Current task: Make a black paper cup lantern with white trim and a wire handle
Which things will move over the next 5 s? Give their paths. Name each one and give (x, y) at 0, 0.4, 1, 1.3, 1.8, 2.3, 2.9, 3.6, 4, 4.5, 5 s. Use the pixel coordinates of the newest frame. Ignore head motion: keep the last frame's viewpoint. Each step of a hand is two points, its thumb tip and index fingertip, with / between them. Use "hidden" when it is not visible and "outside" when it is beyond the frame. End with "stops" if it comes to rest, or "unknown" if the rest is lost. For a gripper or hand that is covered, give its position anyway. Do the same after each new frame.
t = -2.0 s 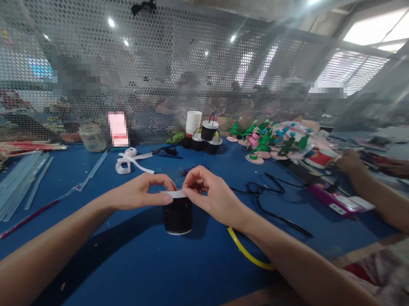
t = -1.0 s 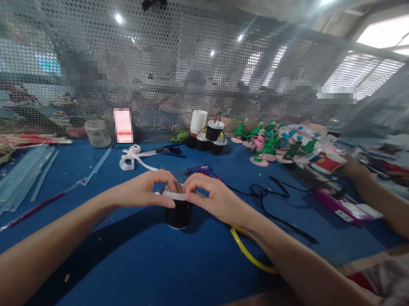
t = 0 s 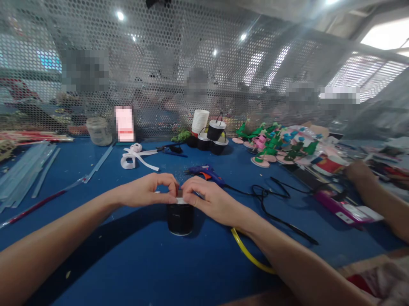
black paper cup: (180, 217) (182, 216) (182, 215) (182, 216) (182, 214) (179, 208) (179, 217) (179, 202) (177, 204) (172, 179) (173, 183)
white ribbon strip: (181, 201) (179, 198) (182, 198) (178, 197) (184, 197) (178, 186) (176, 196) (176, 186) (178, 188) (170, 225) (185, 214)
left hand: (177, 201)/(173, 202) (174, 199)/(175, 198) (177, 200)/(174, 201) (178, 199)/(174, 201) (178, 196)/(174, 200) (170, 187)/(168, 192) (173, 198)/(170, 200) (172, 188)/(172, 179) (175, 188)/(169, 192) (180, 190)/(175, 168) (180, 195)/(174, 178)
right hand: (181, 198)/(186, 205) (181, 196)/(186, 206) (182, 188)/(183, 202) (180, 194)/(186, 203) (187, 179)/(184, 196) (187, 183)/(191, 192) (181, 193)/(184, 202) (182, 189)/(188, 196) (185, 193)/(183, 197) (184, 189)/(182, 189) (206, 169)/(205, 169)

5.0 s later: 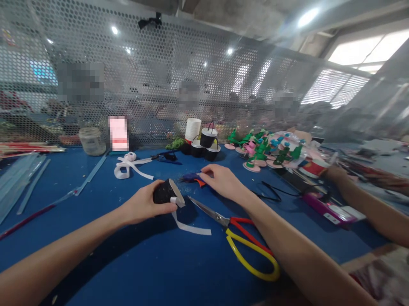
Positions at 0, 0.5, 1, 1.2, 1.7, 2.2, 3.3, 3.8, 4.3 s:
white ribbon strip: (181, 225) (181, 226) (175, 224) stops
blue hot glue gun: (194, 178) (201, 168) (211, 184) (213, 185) (211, 189) (211, 187) (210, 186) (210, 187) (212, 182)
right hand: (201, 177)/(199, 178) (207, 180)/(207, 175) (205, 195)/(201, 193) (207, 198)/(210, 206) (205, 201)/(217, 209) (206, 200)/(221, 214) (204, 198)/(219, 217) (205, 199)/(219, 217) (206, 194)/(217, 210)

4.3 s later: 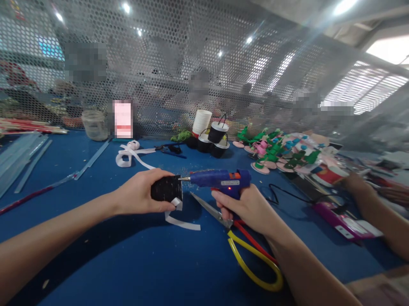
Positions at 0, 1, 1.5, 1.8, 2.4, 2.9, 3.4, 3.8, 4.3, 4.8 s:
black paper cup: (167, 189) (162, 175) (165, 183) (166, 186) (179, 185) (173, 187) (164, 200) (162, 204) (161, 211) (156, 219)
white ribbon strip: (174, 221) (173, 213) (174, 215) (175, 215) (183, 211) (171, 224) (147, 183) (146, 183) (144, 187) (136, 192)
blue hot glue gun: (220, 180) (200, 176) (207, 181) stops
left hand: (174, 206)/(175, 178) (173, 187)/(166, 167) (176, 191)/(172, 179) (177, 194)/(174, 183) (171, 197)/(185, 167) (175, 205)/(185, 203) (172, 175)/(168, 178) (172, 178)/(165, 180) (173, 183)/(165, 185) (175, 188)/(182, 198)
right hand: (212, 192)/(222, 210) (205, 178)/(212, 183) (177, 199)/(180, 193) (181, 193)/(181, 194) (191, 187)/(190, 191) (185, 193)/(184, 197) (182, 204)/(183, 208) (181, 208)/(184, 214) (179, 217)/(180, 222) (177, 227)/(180, 232)

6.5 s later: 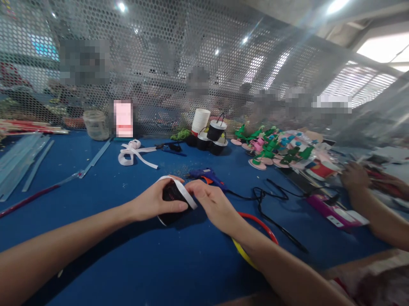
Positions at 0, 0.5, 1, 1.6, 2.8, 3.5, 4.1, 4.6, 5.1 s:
black paper cup: (174, 203) (178, 204) (179, 203) (174, 204) (177, 202) (175, 188) stops
white ribbon strip: (176, 181) (180, 183) (184, 182) (189, 181) (177, 179) (153, 173) stops
blue hot glue gun: (207, 177) (207, 177) (207, 177) (207, 177) (207, 177) (207, 177) (203, 172) (219, 148) (217, 154)
left hand: (188, 205)/(184, 186) (190, 204)/(187, 193) (190, 202)/(189, 191) (181, 190)/(190, 202) (190, 217)/(185, 181) (154, 215)/(153, 204) (143, 180)/(133, 181) (143, 181)/(137, 182) (133, 170)/(128, 171)
right hand: (191, 185)/(189, 201) (191, 183)/(190, 199) (196, 177)/(192, 196) (196, 183)/(195, 197) (182, 194)/(189, 203) (171, 205)/(176, 201) (214, 180)/(210, 178) (218, 155)/(221, 165) (219, 153)/(213, 161)

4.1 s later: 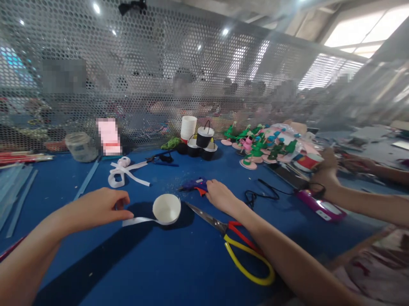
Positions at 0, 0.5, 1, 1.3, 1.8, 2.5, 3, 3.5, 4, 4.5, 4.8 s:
blue hot glue gun: (196, 185) (207, 165) (206, 173) (198, 172) (197, 174) (210, 167) (211, 167) (210, 170) (208, 172) (206, 174) (201, 176)
translucent glue stick: (88, 179) (88, 179) (88, 179) (88, 179) (105, 179) (142, 179) (171, 201) (170, 208) (170, 211) (188, 224) (188, 225)
left hand: (134, 213)/(126, 212) (135, 212)/(130, 211) (124, 198)/(120, 198) (105, 173)/(97, 179) unknown
right hand: (208, 193)/(204, 191) (207, 173)/(212, 182) (208, 171)/(203, 181) (198, 183)/(201, 188) (195, 187)/(199, 191) (207, 180)/(209, 185) (210, 180)/(211, 188) (206, 185)/(205, 188) (203, 191)/(204, 191) (203, 187)/(205, 183) (204, 185)/(208, 183)

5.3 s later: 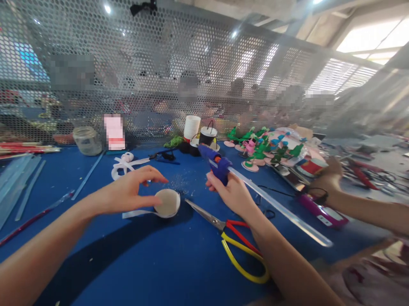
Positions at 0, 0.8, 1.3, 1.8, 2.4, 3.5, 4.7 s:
black paper cup: (167, 203) (167, 199) (158, 183) (155, 182) (156, 187) stops
white ribbon strip: (138, 212) (177, 230) (166, 206) (158, 203) (161, 208) (154, 198) (158, 204)
blue hot glue gun: (216, 162) (217, 168) (211, 195) stops
translucent glue stick: (280, 207) (300, 196) (288, 211) (281, 209) (282, 208) (282, 208) (282, 204)
left hand: (163, 197)/(167, 183) (167, 215)/(170, 186) (159, 194)/(157, 172) (156, 189)/(154, 174) (158, 192)/(156, 178) (154, 187)/(156, 182) (156, 190)/(156, 182)
right hand: (207, 175)/(209, 180) (208, 183)/(204, 179) (200, 206)/(199, 209) (198, 206)/(207, 216) (200, 204)/(212, 220) (199, 208)/(214, 223) (200, 208)/(214, 223)

